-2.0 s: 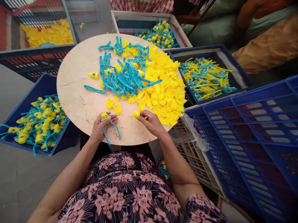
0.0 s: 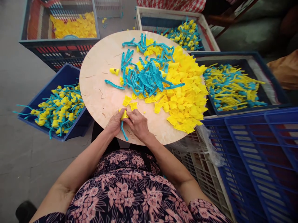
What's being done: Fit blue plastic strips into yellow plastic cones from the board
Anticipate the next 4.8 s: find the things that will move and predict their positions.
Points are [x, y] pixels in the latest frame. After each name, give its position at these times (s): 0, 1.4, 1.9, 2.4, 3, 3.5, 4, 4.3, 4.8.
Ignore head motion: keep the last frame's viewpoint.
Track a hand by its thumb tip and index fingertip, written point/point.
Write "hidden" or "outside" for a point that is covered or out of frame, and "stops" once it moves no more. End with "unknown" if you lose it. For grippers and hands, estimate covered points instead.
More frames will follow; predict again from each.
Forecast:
yellow cone half with two blue strips: [123, 116] [124, 120] [133, 123] [133, 126] [81, 130] hidden hidden hidden hidden
yellow plastic cone half: [125, 114] [124, 119] [134, 121] [133, 125] [80, 128] hidden hidden hidden hidden
yellow plastic cone half: [134, 106] [134, 106] [134, 106] [134, 106] [134, 106] [134, 106] [135, 107] [127, 114] [117, 118]
left hand: [123, 107]/[127, 110] [126, 119]/[129, 114] [134, 125]/[136, 113] [137, 125]/[138, 122] [74, 121]/[80, 124] [51, 96]/[62, 95] [99, 105]/[100, 102] [118, 104]/[126, 110] [121, 114]/[123, 113]
right hand: [123, 118]/[124, 115] [123, 127]/[126, 125] [135, 129]/[133, 127] [130, 133]/[130, 129] [142, 126]/[141, 120] [142, 123]/[140, 119] [130, 110]/[134, 107] [133, 115]/[128, 113] [121, 93]/[117, 91]

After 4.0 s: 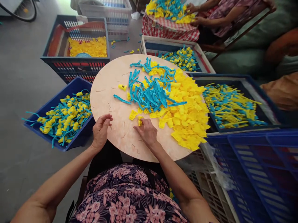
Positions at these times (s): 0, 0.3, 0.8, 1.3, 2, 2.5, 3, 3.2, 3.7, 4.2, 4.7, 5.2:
yellow plastic cone half: [140, 121] [134, 129] [124, 132] [119, 130] [125, 128] [124, 128] [123, 130] [122, 129] [119, 129] [122, 125] [126, 127] [127, 128]
blue plastic strip: [122, 100] [122, 100] [122, 100] [122, 104] [129, 136] [129, 136] [125, 137] [125, 136] [121, 135] [124, 134] [128, 135] [130, 134]
left hand: [110, 119]/[110, 116] [126, 119]/[132, 125] [128, 128]/[130, 127] [121, 125]/[122, 123] [121, 122]/[126, 122] [118, 122]/[125, 122] [116, 123]/[122, 123] [116, 123]/[121, 124] [112, 123]/[118, 124] [122, 124]/[120, 120] [128, 127]/[125, 122] [121, 124]/[127, 124]
right hand: [136, 124]/[139, 120] [140, 130]/[135, 127] [129, 108]/[124, 105] [128, 109]/[125, 109] [133, 144]/[129, 141] [133, 144]/[129, 141] [131, 144]/[128, 140] [131, 144]/[127, 140] [126, 144]/[122, 137] [128, 143]/[124, 135] [130, 143]/[127, 137] [131, 140]/[127, 133]

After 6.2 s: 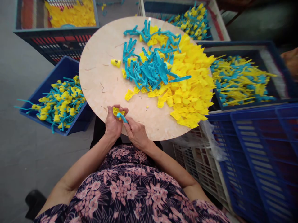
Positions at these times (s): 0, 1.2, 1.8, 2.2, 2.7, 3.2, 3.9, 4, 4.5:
yellow plastic cone half: [118, 112] [121, 109] [122, 108] stops
blue plastic strip: [122, 118] [122, 114] [126, 124] stops
blue plastic strip: hidden hidden hidden [137, 87] [143, 103] [137, 101] [131, 111] stops
left hand: [108, 103]/[118, 107] [116, 105]/[117, 104] [124, 107]/[123, 105] [124, 107]/[123, 105] [125, 107]/[124, 104] [125, 106]/[123, 105] [126, 107]/[126, 106] stops
right hand: [124, 123]/[121, 118] [124, 120]/[122, 114] [147, 95]/[144, 91] [138, 91]/[139, 90] [147, 108]/[145, 105] [147, 98]/[143, 98] [138, 116]/[135, 112] [136, 115]/[135, 112] [134, 113]/[133, 113]

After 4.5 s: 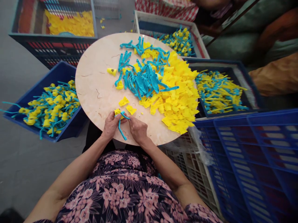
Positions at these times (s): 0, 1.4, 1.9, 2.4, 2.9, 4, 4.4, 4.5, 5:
blue plastic strip: [121, 130] [119, 133] [119, 133] [119, 132] [118, 132] [114, 132] [116, 135] [116, 136] [115, 129]
blue plastic strip: [125, 116] [128, 123] [129, 124] [130, 123] [128, 123] [127, 125] [127, 128] [127, 129] hidden
yellow plastic cone half: hidden hidden hidden hidden [162, 122] [136, 130] [135, 129] [136, 128] [122, 114]
left hand: [122, 113]/[121, 113] [124, 113]/[121, 111] [125, 113]/[122, 111] [125, 113]/[121, 111] [125, 113]/[121, 111] [121, 113]/[120, 111] [125, 116]/[122, 113] [125, 115]/[122, 113] [114, 106]/[122, 110]
right hand: [128, 119]/[127, 118] [151, 127]/[149, 122] [183, 114]/[188, 111] [179, 110]/[180, 107] [167, 125]/[164, 121] [137, 134]/[134, 128] [136, 133]/[134, 127] [137, 131]/[136, 125] [122, 119]/[122, 112]

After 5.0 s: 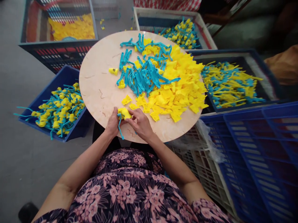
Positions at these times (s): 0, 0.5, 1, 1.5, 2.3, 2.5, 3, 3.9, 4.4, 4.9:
yellow plastic cone half: [121, 113] [120, 114] [121, 114] [121, 114] [122, 114] [122, 113] [119, 114] [129, 121] [135, 123] [132, 127]
blue plastic strip: [120, 128] [120, 129] [120, 129] [120, 129] [119, 129] [122, 128] [120, 128] [124, 137] [129, 141] [124, 142]
blue plastic strip: hidden hidden hidden hidden [133, 131] [130, 127] [125, 117] [137, 132] [141, 138] [137, 141]
yellow plastic cone half: [126, 113] [122, 112] [122, 113] [121, 113] [123, 113] [122, 112] [120, 112] [130, 120] [135, 122] [133, 127]
left hand: [117, 106]/[125, 109] [113, 104]/[124, 111] [112, 104]/[126, 110] [115, 104]/[126, 111] [121, 110]/[124, 109] [120, 110]/[124, 109] [120, 110]/[122, 109] [128, 118]/[134, 114] [135, 120]/[140, 118] [137, 129]/[139, 122]
right hand: [125, 118]/[125, 111] [123, 118]/[120, 110] [125, 118]/[119, 112] [124, 117]/[118, 112] [124, 118]/[125, 114] [125, 117]/[125, 113] [126, 119]/[126, 117] [126, 127]/[127, 126] [136, 128]/[132, 129] [129, 141]/[126, 129]

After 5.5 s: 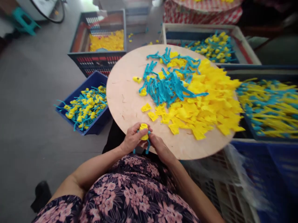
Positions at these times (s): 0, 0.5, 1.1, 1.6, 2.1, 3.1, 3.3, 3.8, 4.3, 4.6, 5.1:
yellow plastic cone half: [144, 131] [91, 109] hidden hidden hidden hidden hidden hidden hidden hidden hidden
blue plastic strip: [135, 149] [96, 120] hidden hidden hidden hidden hidden hidden hidden hidden hidden
blue plastic strip: [148, 145] [104, 110] hidden hidden hidden hidden hidden hidden hidden hidden hidden
yellow plastic cone half: [144, 131] [91, 108] hidden hidden hidden hidden hidden hidden hidden hidden hidden
yellow plastic cone half: [143, 92] [143, 92] [143, 92] [142, 100] [143, 101] [131, 112] [139, 115] hidden hidden hidden hidden
yellow plastic cone half: [146, 108] [146, 108] [146, 108] [146, 108] [146, 108] [146, 108] [146, 108] [146, 108] [145, 110] [141, 113] [133, 116]
blue plastic strip: hidden hidden [141, 86] [141, 86] [141, 86] [141, 86] [141, 86] [139, 82] [154, 118] [160, 136] [146, 128]
left hand: [147, 127]/[147, 126] [79, 103]/[92, 100] [119, 108]/[120, 107] [133, 109]/[132, 108] [133, 106]/[131, 106] [128, 107]/[135, 109] [141, 113]/[143, 114] [160, 122]/[163, 118] [144, 111]/[146, 109] [140, 115]/[143, 109] [138, 115]/[134, 115]
right hand: [149, 134]/[138, 137] [158, 134]/[156, 129] [147, 114]/[145, 112] [145, 101]/[143, 103] [145, 104]/[144, 104] [147, 102]/[144, 101] [142, 93]/[137, 90] [134, 90]/[134, 92] [163, 121]/[161, 121] [168, 130]/[164, 131] [148, 129]/[151, 128]

